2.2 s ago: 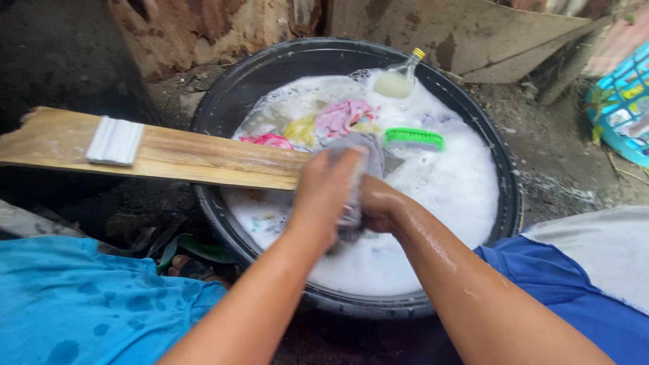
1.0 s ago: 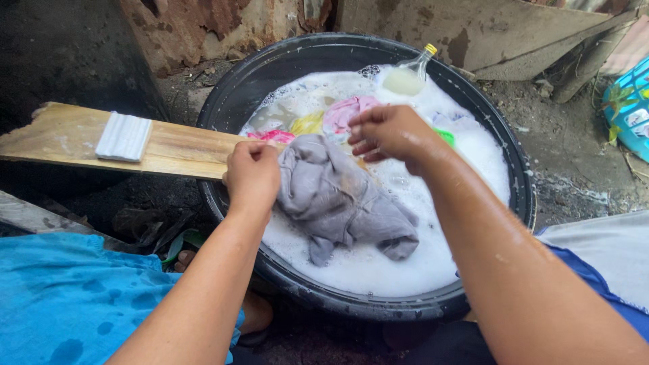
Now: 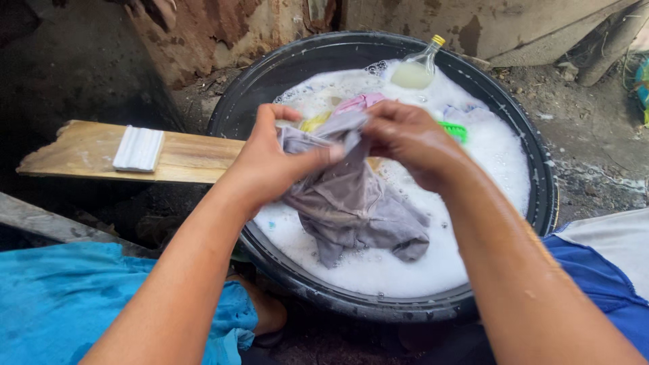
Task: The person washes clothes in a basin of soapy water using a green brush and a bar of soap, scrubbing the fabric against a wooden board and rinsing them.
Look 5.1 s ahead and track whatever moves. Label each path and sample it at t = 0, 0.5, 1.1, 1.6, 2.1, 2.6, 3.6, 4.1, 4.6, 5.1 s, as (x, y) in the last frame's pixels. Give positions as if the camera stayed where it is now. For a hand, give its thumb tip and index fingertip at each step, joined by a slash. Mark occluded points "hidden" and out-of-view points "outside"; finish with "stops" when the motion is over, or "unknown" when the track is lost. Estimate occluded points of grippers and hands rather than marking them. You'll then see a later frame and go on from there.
gray garment: (347, 198) (366, 203) (356, 203) (347, 213) (366, 217) (390, 229) (340, 218) (319, 217) stops
green scrub brush: (452, 132) (452, 132) (452, 132) (452, 132) (384, 120) (385, 139) (391, 188) (254, 156) (237, 164) (258, 152)
left hand: (319, 150)/(293, 127) (318, 157)/(319, 158) (274, 195)/(272, 186) (282, 166)/(278, 160) (350, 212)/(350, 199) (357, 229)/(360, 219) (270, 178)/(273, 178) (271, 181)/(267, 180) (266, 173)/(263, 173) (271, 179)/(267, 178)
right hand: (361, 128)/(357, 129) (363, 160)/(368, 146) (394, 152)/(398, 151) (398, 137)/(408, 121) (414, 147)/(427, 129) (384, 161)/(414, 144) (407, 173)/(410, 156) (322, 159)/(330, 144) (310, 171)/(315, 155) (326, 152)/(336, 140)

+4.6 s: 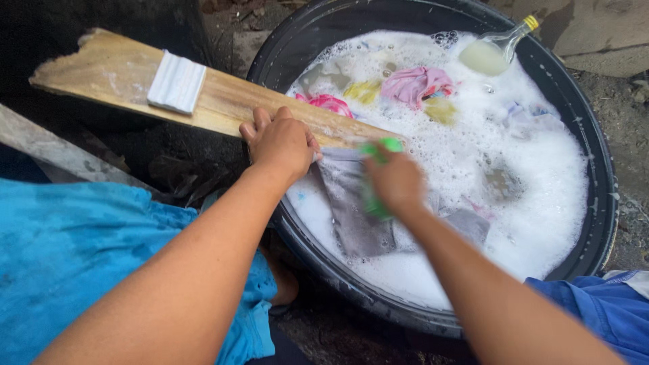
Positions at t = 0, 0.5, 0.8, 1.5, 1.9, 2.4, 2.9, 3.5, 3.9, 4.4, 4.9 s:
gray garment: (357, 208) (362, 211) (377, 212) (423, 188) (377, 216) (366, 201) (380, 224) (378, 207) (400, 239) (405, 216) (388, 218)
green scrub brush: (377, 180) (391, 163) (422, 177) (489, 116) (504, 209) (396, 184) (347, 173) (444, 172) (513, 259) (588, 208) (486, 232)
left hand: (315, 153)/(312, 153) (320, 162)/(315, 160) (318, 161)/(314, 158) (366, 164)/(361, 154) (310, 152)/(302, 140) (292, 150)/(296, 146) (307, 153)/(301, 149) (309, 158)/(313, 141) (349, 240)/(349, 228) (395, 151)/(386, 139) (378, 191)/(383, 171)
right hand: (360, 161)/(368, 143) (381, 143)/(393, 130) (389, 161)/(395, 150) (468, 137)/(452, 130) (458, 189)/(461, 169) (376, 148)/(385, 135) (349, 152)/(355, 135) (428, 144)/(426, 132) (456, 253)/(477, 250) (483, 154)/(474, 157) (428, 193)/(433, 189)

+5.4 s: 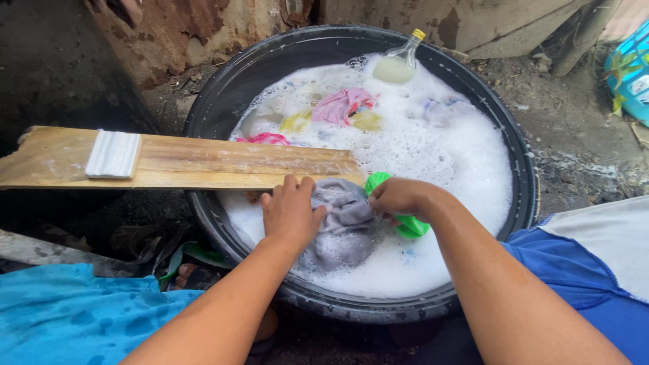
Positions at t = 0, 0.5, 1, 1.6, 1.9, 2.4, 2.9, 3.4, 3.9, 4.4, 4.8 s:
gray garment: (340, 223) (340, 215) (342, 206) (311, 206) (306, 209) (315, 216) (313, 210) (339, 172) (312, 208) (310, 230) (333, 225)
green scrub brush: (400, 211) (356, 140) (422, 135) (430, 180) (366, 171) (277, 185) (360, 173) (316, 93) (353, 160) (312, 186) (401, 140)
left hand: (323, 210)/(311, 188) (327, 168)/(321, 151) (306, 188)/(303, 180) (264, 173)/(258, 160) (247, 184)/(242, 178) (243, 180)/(237, 180) (244, 181)/(240, 179) (287, 159)/(271, 133) (254, 186)/(245, 181) (250, 184)/(243, 181) (339, 122)/(338, 126)
right hand: (375, 213)/(371, 215) (347, 172)/(348, 169) (404, 118)/(404, 112) (412, 166)/(420, 140) (346, 163)/(357, 133) (278, 164)/(284, 148) (328, 158)/(337, 143) (338, 108)/(333, 109) (339, 152)/(339, 130) (286, 175)/(289, 157) (340, 206)/(360, 192)

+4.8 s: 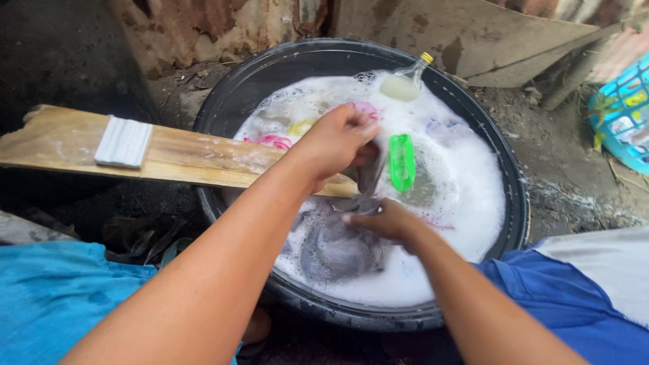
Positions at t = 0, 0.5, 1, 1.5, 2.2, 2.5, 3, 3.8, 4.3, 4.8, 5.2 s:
gray garment: (345, 231) (376, 136) (366, 187) (378, 199) (340, 227) (373, 154) (411, 119) (385, 120) (402, 123) (392, 136) (331, 150)
left hand: (366, 132)/(363, 136) (329, 150)/(348, 167) (320, 156)/(321, 166) (363, 196)/(374, 171) (353, 240)/(343, 224) (420, 56)/(401, 86) (332, 128)/(321, 162) (347, 34)/(377, 53) (437, 58)/(442, 74) (407, 60)/(428, 77) (269, 116)/(308, 109)
right hand: (352, 214)/(370, 202) (438, 65)/(407, 69) (449, 165)/(450, 178) (359, 237)/(361, 235) (386, 228)/(390, 218) (373, 224)/(382, 165) (472, 81)/(441, 80) (428, 118)/(416, 105) (392, 119)/(369, 136) (378, 152)/(356, 175) (363, 150)/(333, 166)

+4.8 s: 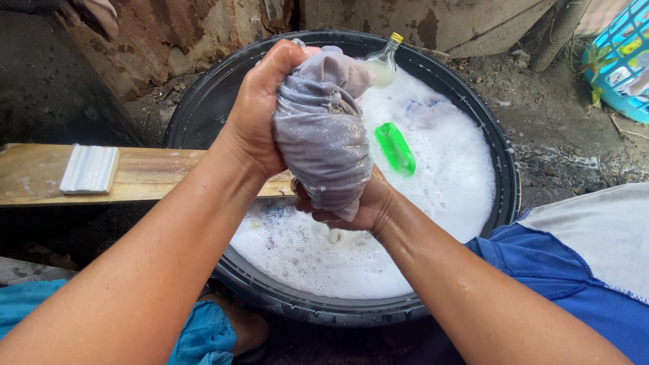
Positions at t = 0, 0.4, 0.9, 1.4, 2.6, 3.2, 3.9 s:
gray garment: (322, 132) (280, 154) (469, 12) hidden hidden hidden hidden
white cloth: hidden hidden hidden hidden (278, 155) (300, 176) (298, 155)
left hand: (306, 51)/(334, 65) (214, 128)/(256, 114) (312, 138)/(330, 154) (317, 253)/(312, 222) (210, 110)/(196, 95) (313, 164)/(309, 133) (235, 94)/(254, 118)
right hand: (323, 150)/(302, 177) (307, 150)/(275, 172) outside outside (350, 156)/(357, 152) (323, 110)/(318, 100) (316, 136)/(314, 143)

